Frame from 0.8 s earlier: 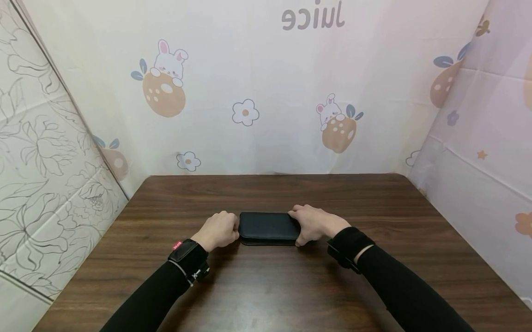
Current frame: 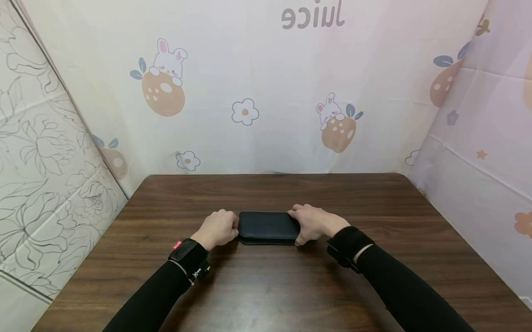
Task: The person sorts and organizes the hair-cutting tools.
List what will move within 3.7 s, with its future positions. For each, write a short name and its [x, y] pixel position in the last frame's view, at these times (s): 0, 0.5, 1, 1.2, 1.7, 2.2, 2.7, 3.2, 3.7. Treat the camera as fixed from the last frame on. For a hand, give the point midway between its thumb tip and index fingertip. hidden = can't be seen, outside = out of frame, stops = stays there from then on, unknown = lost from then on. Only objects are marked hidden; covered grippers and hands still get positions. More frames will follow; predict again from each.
left hand: [239, 232] [238, 232] [239, 231] [239, 231] [239, 231] [238, 228] [237, 226] [238, 223] [238, 220]

